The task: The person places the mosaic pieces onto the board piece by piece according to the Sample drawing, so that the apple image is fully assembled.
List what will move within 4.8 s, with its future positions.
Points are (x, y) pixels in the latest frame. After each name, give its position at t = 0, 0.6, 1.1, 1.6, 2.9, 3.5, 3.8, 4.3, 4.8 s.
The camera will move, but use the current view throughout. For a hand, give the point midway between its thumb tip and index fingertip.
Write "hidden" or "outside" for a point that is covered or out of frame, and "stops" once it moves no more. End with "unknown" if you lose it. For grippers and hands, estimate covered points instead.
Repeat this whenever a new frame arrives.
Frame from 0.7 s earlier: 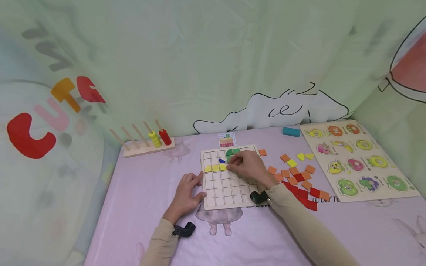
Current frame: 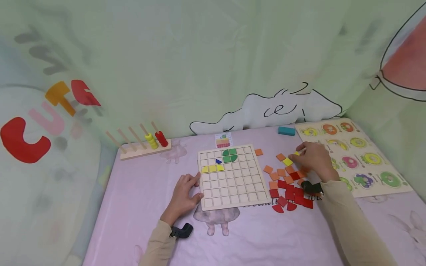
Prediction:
yellow square tile: (296, 154) (291, 160) (276, 153) (240, 158) (228, 166) stops
right hand: (303, 154) (301, 157) (286, 150) (252, 158) (240, 166) (240, 167) (240, 167) stops

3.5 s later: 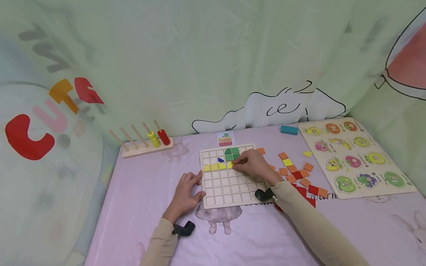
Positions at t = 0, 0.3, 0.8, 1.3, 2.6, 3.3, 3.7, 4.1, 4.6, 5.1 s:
yellow square tile: (288, 162) (288, 162) (288, 162) (288, 162) hidden (287, 155) (265, 154) (246, 156) (238, 163) (238, 164)
right hand: (242, 166) (242, 166) (245, 163) (244, 163) (298, 160) (293, 156) (275, 153) (257, 154) (249, 163) (250, 162)

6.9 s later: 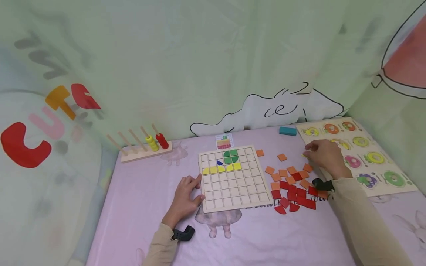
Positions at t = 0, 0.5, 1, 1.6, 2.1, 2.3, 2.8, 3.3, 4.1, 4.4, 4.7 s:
yellow quarter-circle tile: (306, 154) (307, 155) (306, 154) (295, 148) (252, 159) (247, 162) (245, 164) stops
right hand: (314, 151) (315, 156) (315, 156) (300, 148) (261, 160) (254, 163) (254, 165) (261, 159) (291, 158) (290, 155) (281, 155)

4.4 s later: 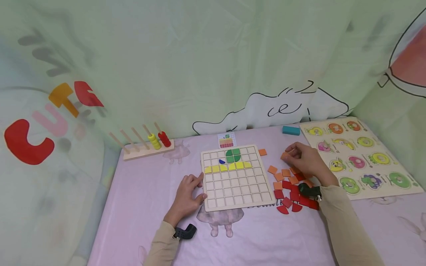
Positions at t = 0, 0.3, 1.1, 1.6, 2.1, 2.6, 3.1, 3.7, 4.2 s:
orange square tile: (285, 156) (277, 155) (252, 171) stops
orange square tile: (262, 152) (262, 152) (262, 152) (262, 152) (262, 152) (266, 154) (264, 161) (252, 179) (252, 179)
right hand: (293, 155) (284, 155) (262, 171) (261, 172) (273, 153) (276, 154) (273, 159) (263, 180) (263, 180)

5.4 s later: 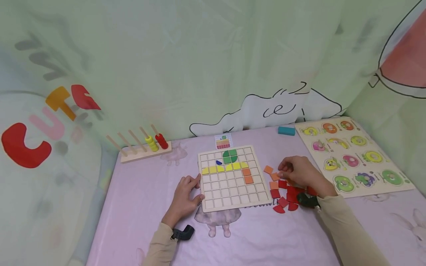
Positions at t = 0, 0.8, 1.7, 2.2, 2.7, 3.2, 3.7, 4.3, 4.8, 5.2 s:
orange square tile: (281, 174) (283, 176) (251, 168) (239, 172) stops
orange square tile: (268, 170) (268, 170) (268, 170) (268, 170) (268, 170) (268, 170) (268, 170) (268, 169) (263, 158) (253, 162)
right hand: (288, 173) (289, 175) (261, 167) (249, 172) (250, 172) (249, 172) (268, 159) (275, 167) (273, 158) (264, 162)

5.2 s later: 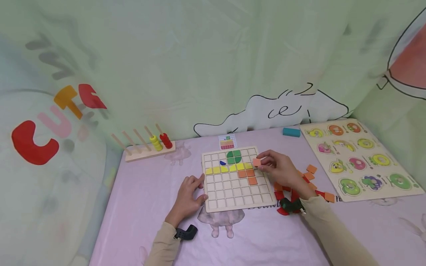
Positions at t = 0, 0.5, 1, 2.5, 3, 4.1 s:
orange square tile: (257, 163) (244, 180) stops
right hand: (268, 163) (254, 180) (254, 181) (254, 179) (255, 179) (303, 174)

